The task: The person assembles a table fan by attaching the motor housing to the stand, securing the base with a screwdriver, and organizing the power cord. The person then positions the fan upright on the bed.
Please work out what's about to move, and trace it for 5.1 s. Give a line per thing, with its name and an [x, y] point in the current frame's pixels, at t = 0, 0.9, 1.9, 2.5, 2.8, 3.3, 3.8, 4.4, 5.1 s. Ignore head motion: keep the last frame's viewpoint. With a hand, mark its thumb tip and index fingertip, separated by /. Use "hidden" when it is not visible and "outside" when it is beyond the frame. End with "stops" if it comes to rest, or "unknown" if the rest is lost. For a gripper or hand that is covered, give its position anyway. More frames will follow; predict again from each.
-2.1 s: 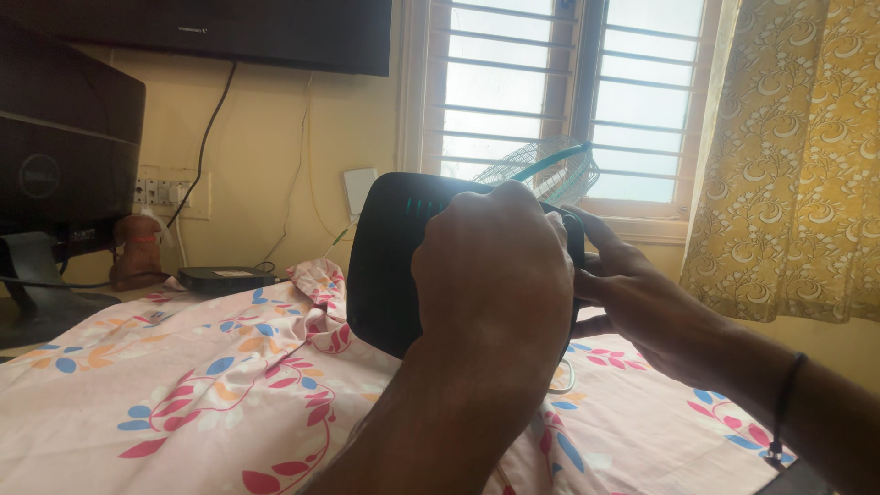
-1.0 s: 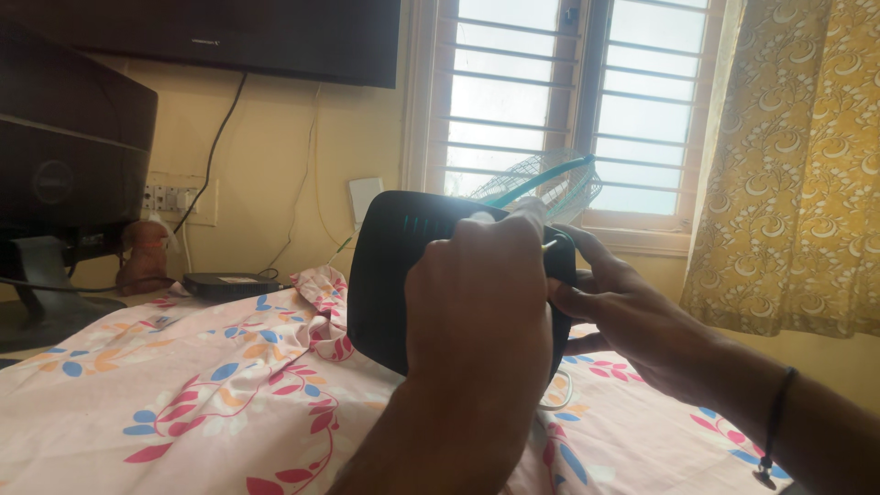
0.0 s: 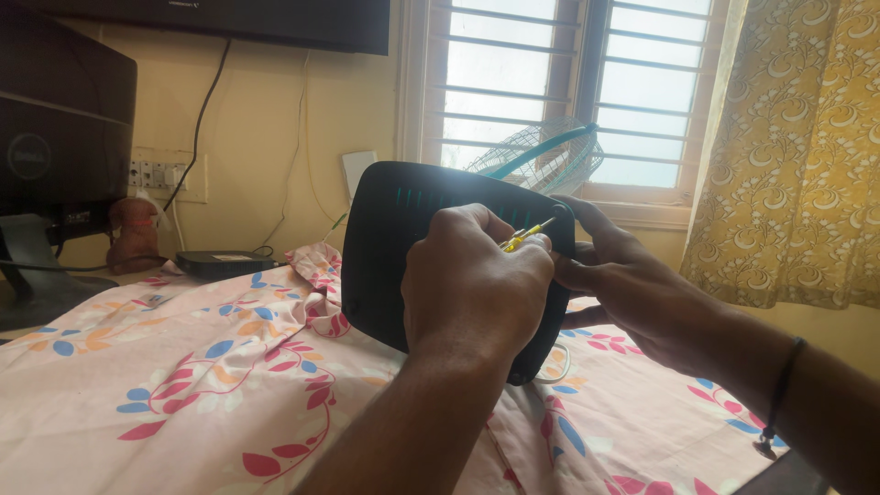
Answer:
yellow screwdriver: [520, 238] hidden hidden [517, 218] [522, 232] [526, 228] [527, 228] [524, 236] [524, 227]
left hand: [544, 238]/[512, 249] [579, 220]/[536, 218] [563, 242]/[575, 214] [507, 228]/[499, 254] [515, 230]/[504, 259] [518, 227]/[506, 253] [521, 223]/[517, 251] [511, 237]/[497, 255] [516, 227]/[517, 254]
right hand: [546, 259]/[542, 206] [556, 270]/[540, 218] [535, 251]/[527, 227] [530, 258]/[529, 210] stops

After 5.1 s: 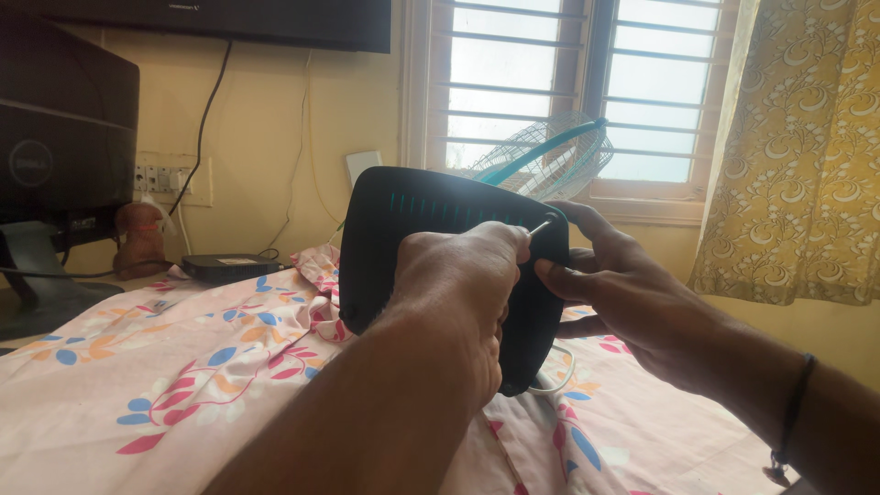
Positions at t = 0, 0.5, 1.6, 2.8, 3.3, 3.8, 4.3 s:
yellow screwdriver: [532, 232] [529, 233] hidden [541, 216] [538, 217] [535, 219] hidden
left hand: [524, 232]/[526, 261] [519, 232]/[519, 260] [539, 210]/[499, 228] [525, 227]/[506, 237] [537, 211]/[494, 205] [520, 217]/[510, 257] [518, 228]/[485, 216]

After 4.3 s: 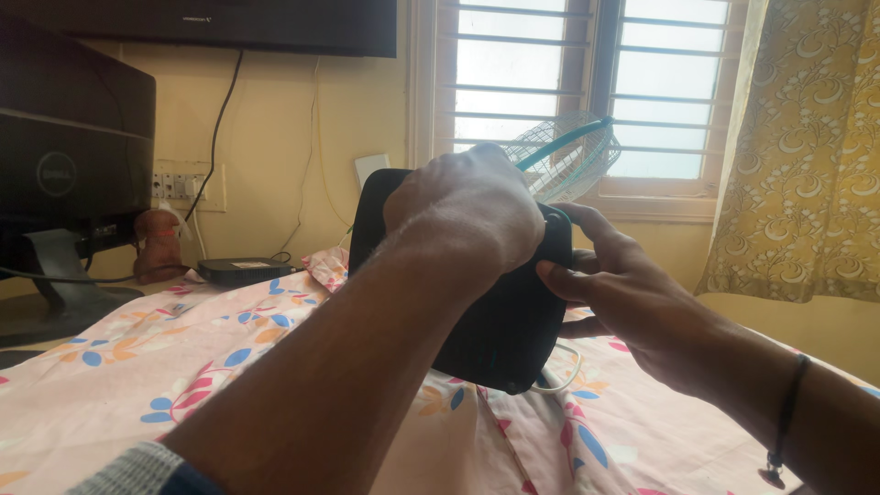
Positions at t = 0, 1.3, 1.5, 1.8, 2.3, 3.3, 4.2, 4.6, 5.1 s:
teal and white table fan: [470, 237] [463, 235] [464, 232] [466, 231] [465, 236] [461, 263] [468, 250] stops
yellow screwdriver: hidden [504, 207] [517, 205] [518, 208] [457, 239] [402, 267] [641, 238] [645, 301] [598, 344]
left hand: [520, 232]/[489, 221] [555, 222]/[510, 232] [559, 224]/[526, 234] [558, 228]/[520, 228] [499, 240]/[473, 266] [413, 260]/[433, 299] [605, 305]/[602, 325] [508, 323]/[459, 311] [542, 354]/[416, 267]
right hand: [542, 265]/[545, 217] [536, 262]/[545, 214] [536, 267]/[541, 216] [538, 267]/[542, 216] [527, 277]/[531, 228] [508, 261]/[516, 257] [641, 294]/[610, 308] [669, 289]/[664, 295] [621, 324]/[648, 313]

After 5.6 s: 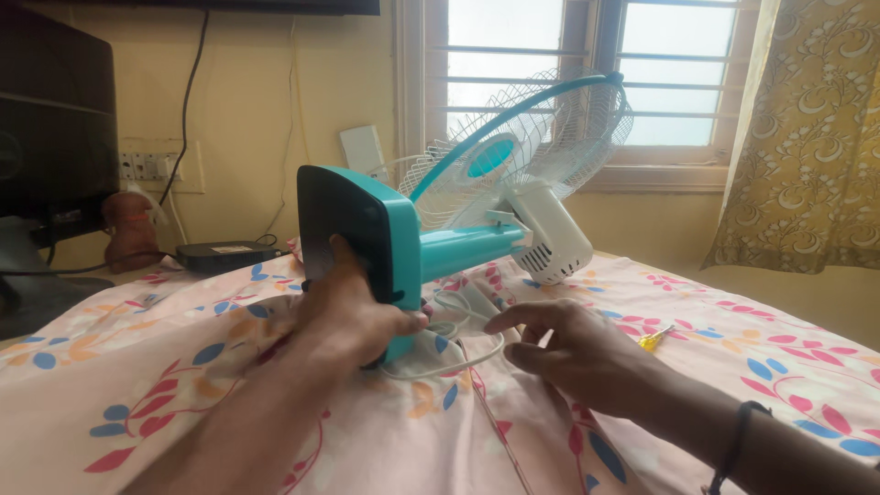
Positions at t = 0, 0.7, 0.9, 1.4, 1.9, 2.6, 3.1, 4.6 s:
teal and white table fan: [461, 227] [450, 234] [454, 234] [440, 230] [440, 231] [448, 224] [430, 228] [430, 228]
white power cord with plug: [461, 334] [426, 338] [430, 343] [455, 334] [413, 331] [618, 225] [494, 278] [472, 240]
left hand: [427, 321]/[324, 230] [397, 310]/[358, 249] [396, 307]/[357, 256] [378, 322]/[334, 251] [373, 327]/[303, 250] [358, 313]/[314, 287] [480, 286]/[475, 284] [422, 197]/[443, 180]
right hand: [507, 350]/[489, 334] [454, 358]/[442, 355] [445, 394]/[450, 397] [474, 273]/[466, 278] [426, 340]/[445, 338] [656, 226]/[643, 234] [548, 295]/[525, 297] [528, 275]/[525, 235]

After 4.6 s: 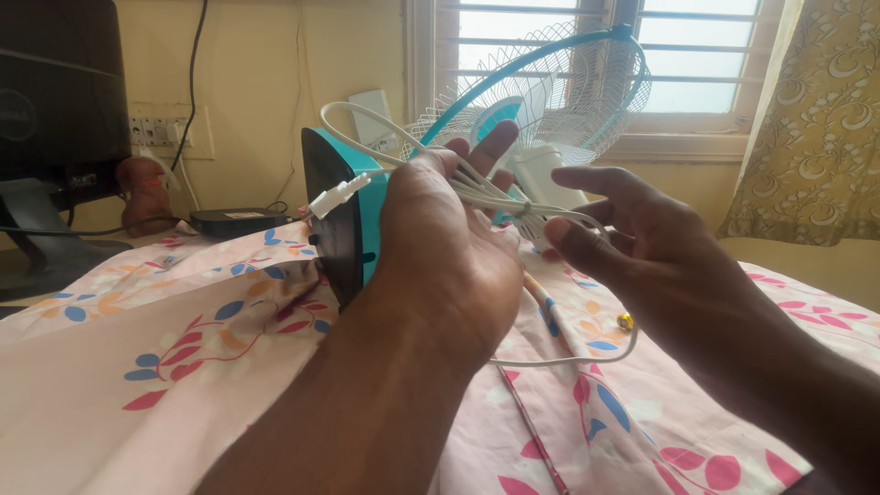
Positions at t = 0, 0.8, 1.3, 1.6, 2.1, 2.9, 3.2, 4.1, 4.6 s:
white power cord with plug: [492, 202] [516, 202] [450, 199] [474, 194] [471, 280] [505, 270] [519, 263] [512, 241] [533, 240]
left hand: [444, 154]/[465, 138] [522, 241]/[479, 175] [445, 203]/[454, 234] [477, 196]/[479, 243] [474, 302]/[436, 275] [508, 284]/[500, 289] [500, 279]/[504, 279] [496, 250]/[506, 278] [518, 263]/[519, 265]
right hand: [550, 234]/[545, 198] [534, 218]/[526, 207] [642, 195]/[676, 164] [572, 172]/[581, 185] [500, 264]/[505, 266] [515, 260]/[520, 282] [544, 235]/[548, 257] [553, 239]/[555, 244] [545, 245]/[546, 239]

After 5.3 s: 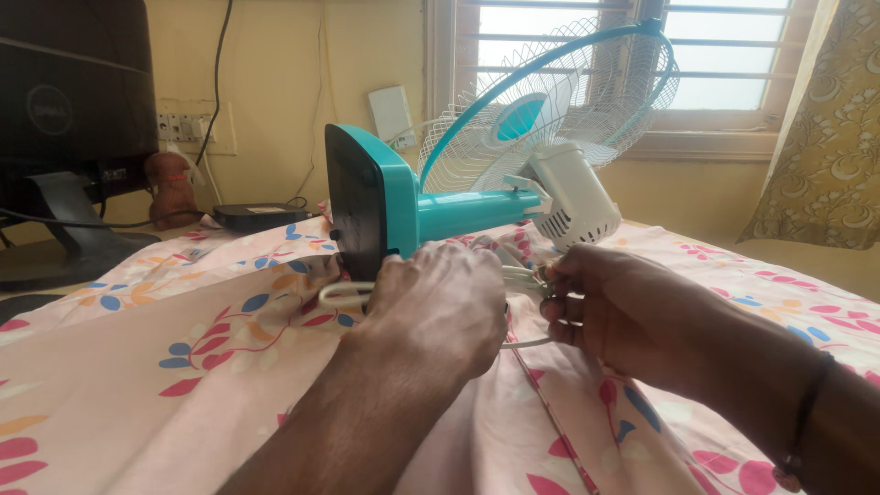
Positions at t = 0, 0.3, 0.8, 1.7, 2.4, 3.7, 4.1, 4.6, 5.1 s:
white power cord with plug: [520, 279] [551, 271] [545, 228] [555, 245] [493, 266] [716, 209] [657, 253] [574, 256] [605, 289]
left hand: [485, 309]/[472, 287] [558, 273]/[523, 266] [520, 200]/[524, 253] [536, 222]/[545, 273] [477, 305]/[463, 268] [528, 304]/[511, 264] [570, 263]/[564, 278] [364, 227]/[345, 262] [536, 260]/[533, 269]
right hand: [561, 258]/[559, 268] [574, 231]/[555, 247] [599, 231]/[575, 235] [580, 249]/[562, 269] [607, 180]/[597, 183] [866, 55]/[829, 98] [741, 215]/[723, 220] [757, 192]/[743, 206] [684, 160]/[681, 175]

